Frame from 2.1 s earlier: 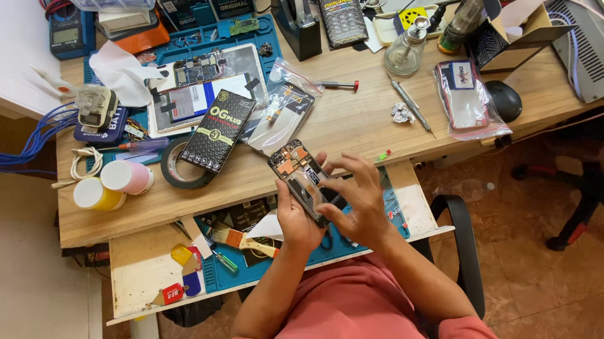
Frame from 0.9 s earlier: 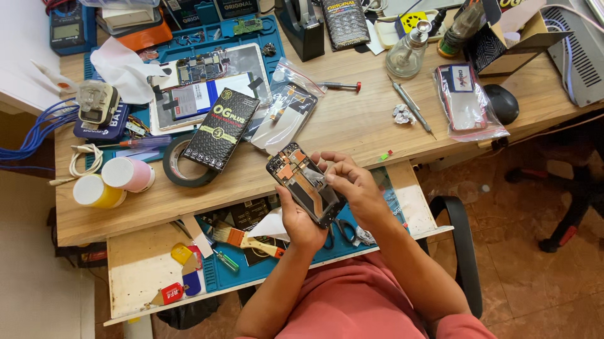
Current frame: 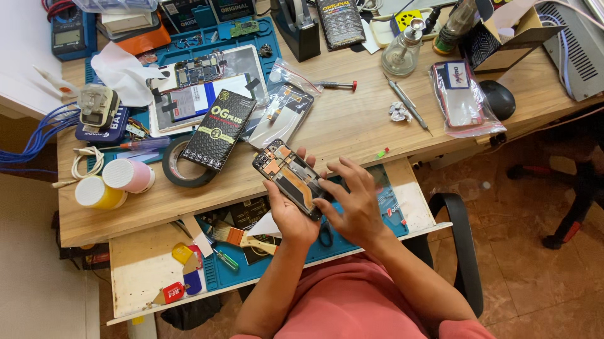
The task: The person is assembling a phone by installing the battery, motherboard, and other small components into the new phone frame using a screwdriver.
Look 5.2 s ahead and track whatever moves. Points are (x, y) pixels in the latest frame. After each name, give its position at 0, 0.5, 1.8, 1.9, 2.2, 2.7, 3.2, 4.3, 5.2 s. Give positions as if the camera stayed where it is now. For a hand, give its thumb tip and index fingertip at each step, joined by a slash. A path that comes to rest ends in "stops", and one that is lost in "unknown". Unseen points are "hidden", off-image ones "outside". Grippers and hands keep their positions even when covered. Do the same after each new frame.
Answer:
open phone frame with orange flex cable: (293, 179) (296, 180) (305, 180) (305, 179) (308, 181) (307, 181) (299, 182) (288, 182) (261, 174)
left hand: (263, 187)/(291, 159) (267, 187)/(293, 159) (282, 188)/(312, 167) (282, 185)/(312, 167) (288, 184)/(319, 167) (285, 182)/(315, 165) (272, 183)/(301, 161) (262, 192)/(278, 163) (232, 176)/(244, 153)
right hand: (314, 203)/(320, 185) (309, 219)/(312, 200) (312, 211)/(312, 175) (313, 210)/(312, 173) (313, 203)/(313, 174) (318, 199)/(318, 171) (319, 211)/(316, 177) (314, 210)/(312, 186) (294, 82)/(296, 79)

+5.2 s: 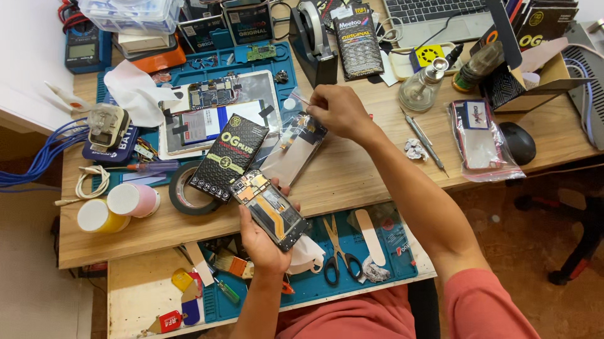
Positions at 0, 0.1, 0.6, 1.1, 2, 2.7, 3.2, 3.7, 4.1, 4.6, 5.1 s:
open phone frame with orange flex cable: (270, 209) (270, 209) (273, 212) (279, 215) (283, 221) (277, 206) (280, 210) (280, 211) (281, 210) (280, 217) (271, 226)
clear zip bag with old phone screen and parts: (295, 141) (295, 142) (311, 143) (313, 191) (321, 211) (319, 185) stops
left hand: (241, 211)/(254, 185) (242, 212)/(254, 186) (247, 210)/(264, 187) (250, 213)/(276, 193) (264, 219)/(285, 199) (260, 211)/(276, 190) (271, 216)/(279, 188) (276, 216)/(280, 188) (283, 221)/(284, 198) (286, 223)/(285, 198) (281, 232)/(281, 210)
right hand: (310, 114)/(312, 111) (311, 114)/(314, 112) (331, 116)/(333, 115) (334, 217)/(344, 221) (344, 246)/(343, 239) (355, 206)/(342, 205) (351, 202)/(352, 200) (350, 203)/(353, 197) (346, 208)/(356, 199) (346, 213)/(350, 198) (347, 209)/(348, 195)

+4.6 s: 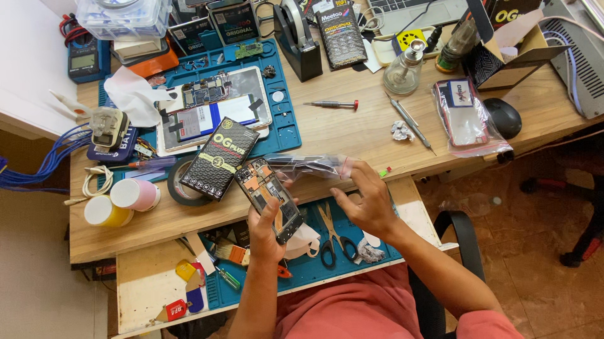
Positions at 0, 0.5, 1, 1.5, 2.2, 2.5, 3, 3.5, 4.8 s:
open phone frame with orange flex cable: (269, 200) (263, 209) (262, 208) (261, 206) (259, 207) (261, 204) (262, 201) (259, 199) (261, 188)
clear zip bag with old phone screen and parts: (308, 167) (308, 168) (307, 170) (306, 170) (298, 175) (296, 175) (298, 167) (298, 166) (311, 153)
left hand: (274, 204)/(274, 182) (272, 214)/(271, 195) (269, 215)/(272, 198) (268, 213)/(272, 197) (262, 213)/(268, 195) (262, 208)/(271, 191) (262, 207)/(272, 189) (259, 204)/(268, 187) (264, 189)/(268, 171)
right hand: (331, 192)/(334, 177) (333, 190)/(333, 175) (319, 202)/(318, 182) (316, 204)/(315, 185) (313, 209)/(311, 173) (308, 207)/(304, 184) (307, 193)/(303, 167) (318, 177)/(309, 167) (338, 151)/(326, 147)

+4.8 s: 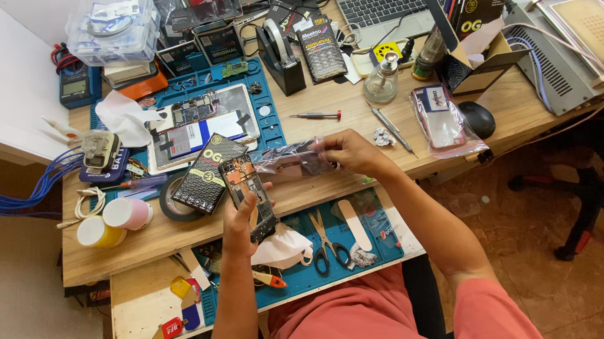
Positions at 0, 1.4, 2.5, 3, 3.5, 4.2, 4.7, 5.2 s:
open phone frame with orange flex cable: (248, 198) (244, 200) (273, 191) (278, 191) (278, 192) (271, 192) (275, 198) (282, 191)
yellow-edged phone battery: hidden (339, 127) (332, 151) (329, 163) (313, 187) (304, 203) (317, 199) (291, 203)
left hand: (251, 198)/(255, 182) (244, 194)/(249, 181) (251, 186)/(277, 165) (255, 186)/(284, 169) (287, 196)/(284, 189) (267, 201)/(278, 173) (266, 213)/(287, 178) (276, 212)/(281, 187)
right hand: (322, 158)/(310, 155) (350, 131)/(344, 112) (342, 159)/(350, 156) (335, 167)/(333, 155) (326, 184)/(319, 167) (315, 197)/(306, 186) (325, 193)/(318, 184) (302, 200)/(294, 186)

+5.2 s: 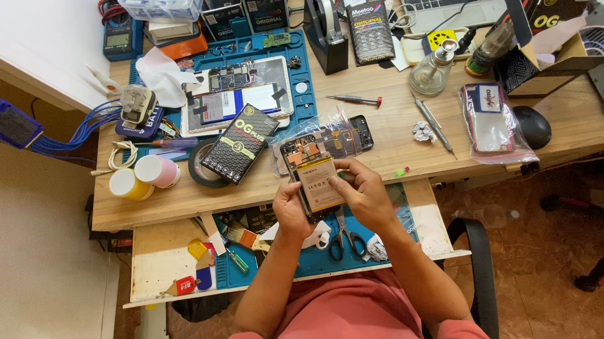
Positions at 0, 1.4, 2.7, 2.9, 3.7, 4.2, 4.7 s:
open phone frame with orange flex cable: (311, 172) (304, 176) (323, 184) (327, 187) (333, 190) stops
yellow-edged phone battery: (321, 186) (308, 184) (324, 193) (328, 196) (334, 198) stops
left hand: (301, 192)/(309, 168) (287, 190)/(305, 153) (336, 189)/(323, 172) (340, 194)/(329, 177) (345, 197)/(335, 181) stops
right hand: (332, 184)/(326, 168) (326, 183)/(337, 172) (348, 174)/(338, 167) (347, 175)/(341, 166) (347, 178)/(345, 173) (348, 178)/(345, 174) (348, 177)/(349, 156)

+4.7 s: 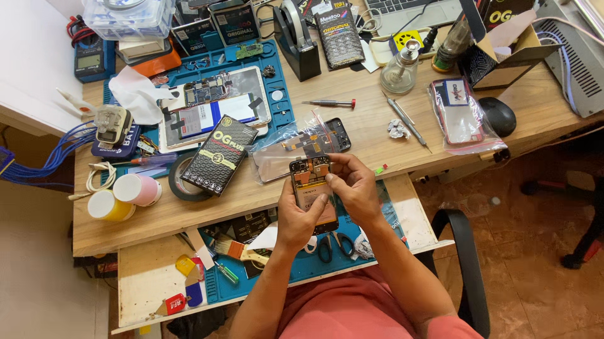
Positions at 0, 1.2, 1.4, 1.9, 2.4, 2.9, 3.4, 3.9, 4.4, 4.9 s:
open phone frame with orange flex cable: (313, 194) (294, 201) (293, 203) (289, 187) (291, 183) (301, 188) (301, 189) (302, 192) stops
yellow-edged phone battery: (315, 202) (300, 206) (300, 209) hidden hidden hidden hidden hidden hidden hidden
silver screwdriver with red cap: (331, 104) (331, 104) (331, 104) (331, 104) (330, 100) (360, 158) (340, 154) (340, 165) stops
left hand: (326, 199)/(316, 182) (273, 187)/(288, 154) (276, 187)/(286, 155) (273, 175)/(279, 150) (274, 171)/(279, 150) (287, 172)/(291, 153) (288, 177)/(291, 153) stops
right hand: (327, 180)/(327, 159) (307, 248)/(306, 214) (311, 249)/(307, 216) (336, 160)/(332, 150) (334, 106)/(334, 100) (343, 167)/(340, 146) (328, 166)/(325, 161) (316, 183)/(327, 170) stops

